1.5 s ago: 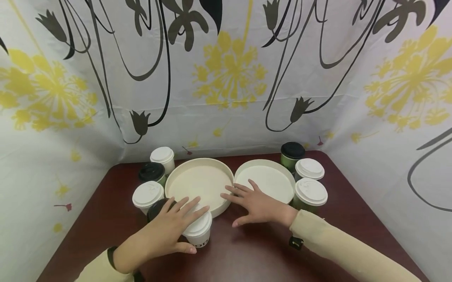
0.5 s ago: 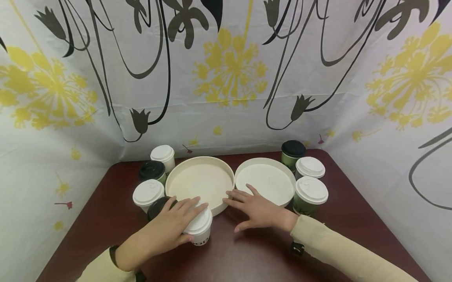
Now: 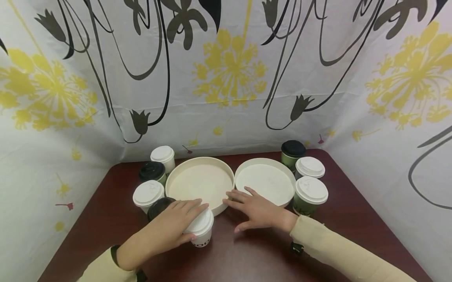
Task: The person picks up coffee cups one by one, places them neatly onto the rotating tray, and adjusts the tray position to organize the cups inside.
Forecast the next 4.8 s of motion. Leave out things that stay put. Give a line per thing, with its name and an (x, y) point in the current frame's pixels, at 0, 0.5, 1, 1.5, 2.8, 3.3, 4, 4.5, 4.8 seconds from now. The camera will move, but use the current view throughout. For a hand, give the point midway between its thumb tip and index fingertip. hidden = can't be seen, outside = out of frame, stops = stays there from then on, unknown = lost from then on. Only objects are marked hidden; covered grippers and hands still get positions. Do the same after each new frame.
white paper cup with white lid and dark lettering: (201, 228) (201, 228) (201, 229) (202, 229) (204, 226) (205, 224) (207, 221) (209, 216) (209, 215)
left hand: (206, 222) (205, 222) (206, 223) (207, 222) (210, 217) (211, 216) (213, 212) (216, 209) (215, 207)

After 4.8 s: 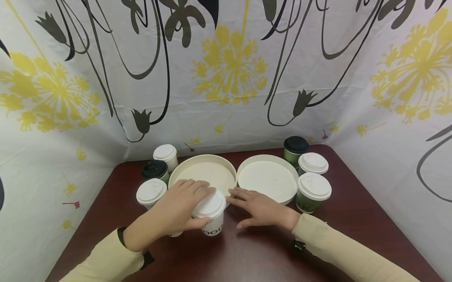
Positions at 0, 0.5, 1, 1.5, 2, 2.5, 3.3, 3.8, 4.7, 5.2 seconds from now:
white paper cup with white lid and dark lettering: (210, 212) (210, 208) (208, 203) (206, 199) (205, 196) (204, 193) (205, 188) stops
left hand: (217, 204) (216, 200) (214, 196) (212, 191) (211, 188) (210, 185) (211, 180) stops

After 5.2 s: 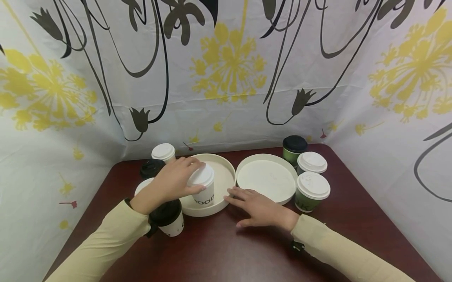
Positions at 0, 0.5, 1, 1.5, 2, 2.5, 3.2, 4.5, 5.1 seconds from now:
left hand: (208, 176) (208, 177) (209, 180) (210, 182) (210, 182) (211, 183) (210, 185) (209, 183) (209, 194)

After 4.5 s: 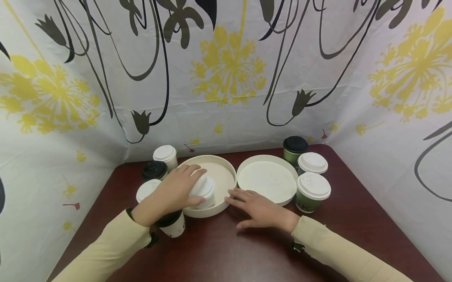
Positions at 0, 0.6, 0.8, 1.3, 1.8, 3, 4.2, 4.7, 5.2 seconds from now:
left hand: (210, 184) (209, 195) (208, 198) (209, 215) (211, 230) (210, 226) (209, 225) (212, 226) (214, 226)

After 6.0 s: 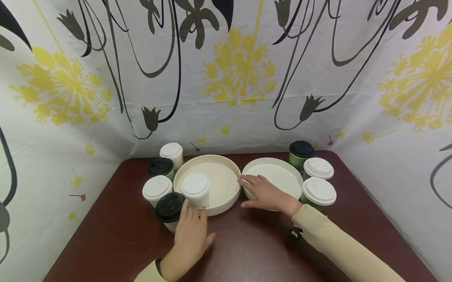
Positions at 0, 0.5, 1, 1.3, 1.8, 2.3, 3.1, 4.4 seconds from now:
left hand: (212, 223) (213, 224) (218, 225) (218, 226) (216, 225) (217, 227) (219, 227) (221, 228)

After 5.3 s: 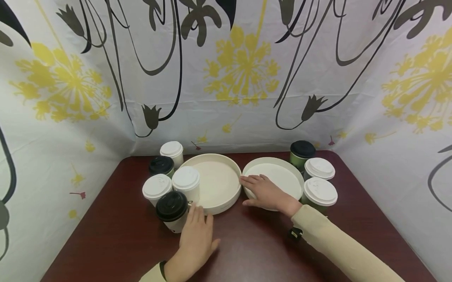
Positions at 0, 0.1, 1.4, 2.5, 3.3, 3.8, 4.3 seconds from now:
left hand: (218, 230) (219, 230) (216, 230) (216, 229) (204, 205) (190, 200) (188, 203)

